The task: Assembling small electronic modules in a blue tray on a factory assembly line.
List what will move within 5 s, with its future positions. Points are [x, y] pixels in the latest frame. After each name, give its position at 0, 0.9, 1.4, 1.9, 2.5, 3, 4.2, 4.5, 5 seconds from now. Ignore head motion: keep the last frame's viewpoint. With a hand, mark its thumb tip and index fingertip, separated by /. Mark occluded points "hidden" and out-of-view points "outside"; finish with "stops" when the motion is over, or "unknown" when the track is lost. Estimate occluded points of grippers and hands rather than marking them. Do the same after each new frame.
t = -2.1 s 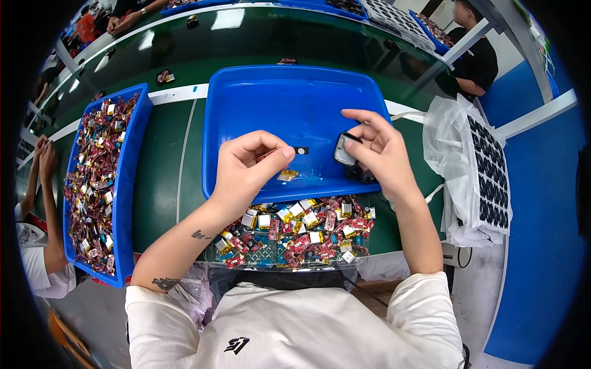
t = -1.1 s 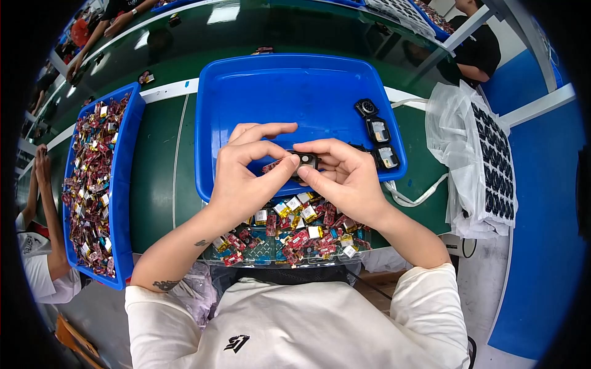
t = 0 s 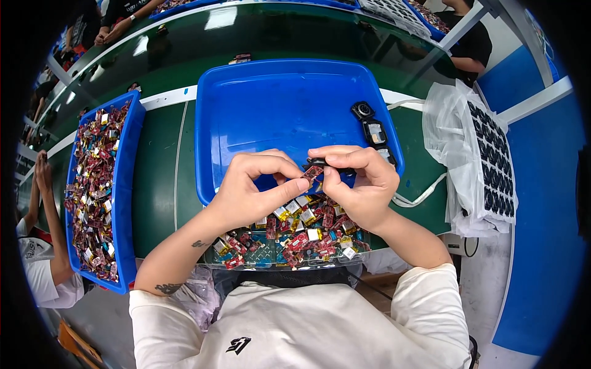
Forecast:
black plastic housing: [331, 166] [327, 118] [383, 77] [361, 70] stops
red circuit board with battery: [312, 173] [316, 125] [379, 79] [356, 71] stops
red circuit board with battery: hidden hidden hidden hidden [301, 197] [302, 180] [301, 183] [288, 162] [281, 165]
left hand: [306, 185]/[304, 182] [313, 195]/[306, 182] [300, 194]/[299, 184] [297, 192]/[299, 184] [302, 173]/[299, 172] [303, 190]/[297, 186] [303, 193]/[291, 192] [292, 170]/[282, 166] [302, 173]/[300, 167]
right hand: [325, 171]/[330, 161] [335, 122]/[340, 113] [385, 71]/[387, 68] [315, 215]/[309, 206] [309, 198]/[310, 194] [315, 183]/[307, 172] [313, 183]/[311, 176] [307, 185]/[305, 165] [312, 165]/[317, 159]

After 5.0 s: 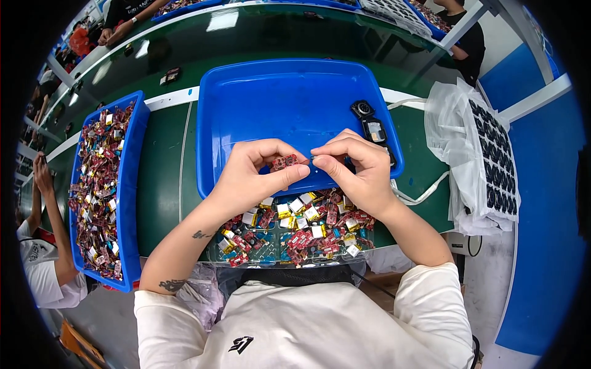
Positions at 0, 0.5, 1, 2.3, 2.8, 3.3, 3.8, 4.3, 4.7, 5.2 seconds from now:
black plastic housing: hidden hidden hidden [326, 144] [299, 155] [298, 158] [299, 157] [312, 150] stops
red circuit board with battery: [284, 163] [283, 168] [282, 165] [268, 156] [269, 164] [268, 163] [272, 160] [299, 149] stops
left hand: [305, 171]/[304, 165] [306, 174]/[303, 173] [305, 171]/[304, 168] [292, 157]/[291, 155] [289, 160]/[286, 160] [287, 157]/[285, 158] [288, 157]/[286, 155] [290, 157]/[286, 151] [294, 157]/[291, 158] [296, 154]/[276, 153]
right hand: [316, 164]/[320, 157] [312, 176]/[317, 177] [316, 170]/[318, 172] [326, 146]/[325, 132] [292, 163]/[290, 151] [293, 164]/[289, 154] [300, 155]/[290, 146] [315, 142]/[309, 136] [312, 149]/[312, 138] [305, 151]/[304, 139]

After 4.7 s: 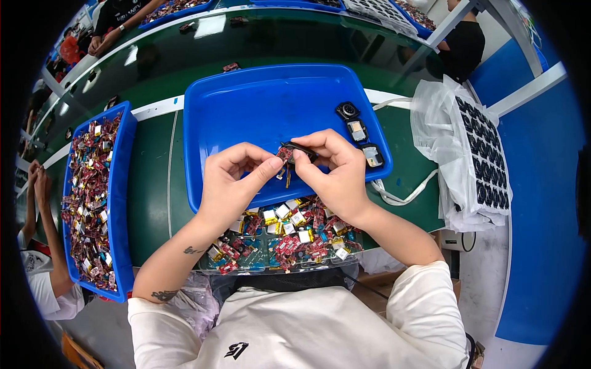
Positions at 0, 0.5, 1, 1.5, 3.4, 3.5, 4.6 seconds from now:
black plastic housing: [300, 152] [296, 152] [370, 70] [353, 78] stops
red circuit board with battery: [285, 154] [282, 156] [365, 69] [350, 79] stops
red circuit board with battery: hidden hidden hidden hidden [285, 170] [285, 168] [271, 164]
left hand: [279, 163]/[276, 163] [281, 159]/[261, 159] [273, 167]/[250, 187] [273, 159]/[264, 167] [275, 167]/[273, 162] [275, 168]/[274, 161] [278, 169]/[278, 162]
right hand: [296, 154]/[296, 143] [290, 156]/[289, 144] [373, 65]/[374, 70] [320, 151]/[319, 137] [298, 171]/[300, 172] [298, 170]/[299, 172] [300, 167]/[298, 165]

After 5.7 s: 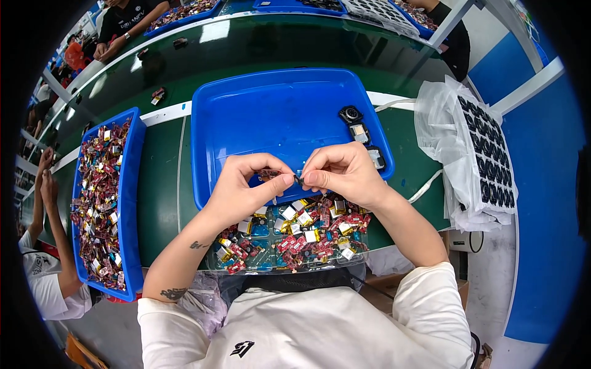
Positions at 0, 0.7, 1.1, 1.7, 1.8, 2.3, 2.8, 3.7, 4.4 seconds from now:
black plastic housing: [350, 114] [350, 114] [350, 114] [350, 114] [350, 114] [350, 114] [343, 103] [290, 163] [285, 165]
red circuit board with battery: [271, 173] [264, 168] [268, 168] [274, 173] [274, 172] [268, 162] [263, 161] [259, 166] [253, 169]
left hand: [292, 180]/[291, 178] [287, 170]/[287, 168] [288, 173]/[290, 167] [285, 175]/[289, 169] [283, 173]/[287, 166] [281, 167]/[282, 160] [285, 165]/[285, 163] [278, 167]/[278, 164] [276, 165]/[275, 163]
right hand: [306, 176]/[304, 180] [312, 165]/[304, 167] [312, 164]/[308, 170] [308, 170]/[304, 175] [310, 162]/[306, 168] [331, 147]/[325, 136] [344, 100]/[347, 99] [286, 168]/[278, 155] [286, 166]/[278, 154]

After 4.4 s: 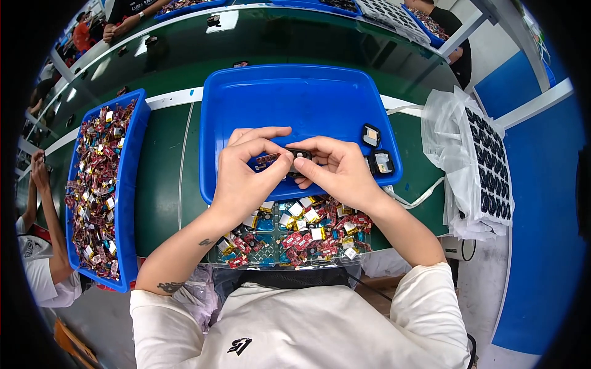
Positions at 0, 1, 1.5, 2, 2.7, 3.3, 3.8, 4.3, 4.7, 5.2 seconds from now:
black plastic housing: [299, 160] [320, 148] [318, 131] [378, 75] [343, 63] stops
red circuit board with battery: [266, 161] [306, 150] [312, 138] [375, 75] [340, 63] stops
red circuit board with battery: hidden hidden hidden hidden hidden [311, 178] [300, 163] [281, 168] [278, 168] [283, 169]
left hand: [287, 159]/[286, 157] [299, 161]/[299, 157] [300, 163]/[284, 161] [292, 143]/[280, 174] [292, 152]/[291, 151] [305, 170]/[302, 173] [300, 163]/[291, 160] [307, 170]/[303, 173] [306, 170]/[303, 172] [307, 174]/[306, 177]
right hand: [297, 161]/[288, 148] [316, 149]/[313, 136] [323, 132]/[321, 125] [381, 73]/[386, 80] [300, 245]/[294, 232] [321, 175]/[317, 169] [327, 168]/[318, 157] [322, 173]/[317, 160] [327, 166]/[321, 162] [326, 168]/[324, 168]

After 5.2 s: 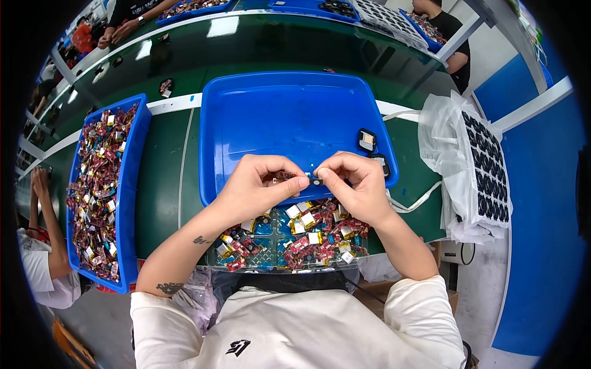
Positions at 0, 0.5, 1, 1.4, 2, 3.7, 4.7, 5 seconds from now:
black plastic housing: [367, 140] [367, 140] [361, 130] [298, 164] [297, 168] [306, 166] [372, 103] [386, 90]
red circuit board with battery: [280, 175] [281, 173] [272, 169] [263, 168] [267, 168] [295, 171] [369, 104] [383, 92]
left hand: [303, 180]/[302, 182] [303, 176]/[301, 177] [298, 174]/[297, 174] [285, 165]/[283, 165] [285, 165]/[286, 163] [295, 164]/[286, 163] [300, 208]/[297, 192] [296, 209]/[295, 193]
right hand: [322, 174]/[319, 174] [371, 122]/[373, 117] [363, 127]/[369, 120] [302, 165]/[297, 146] [297, 171]/[297, 156] [309, 169]/[312, 153] [388, 89]/[390, 84] [355, 120]/[355, 111]

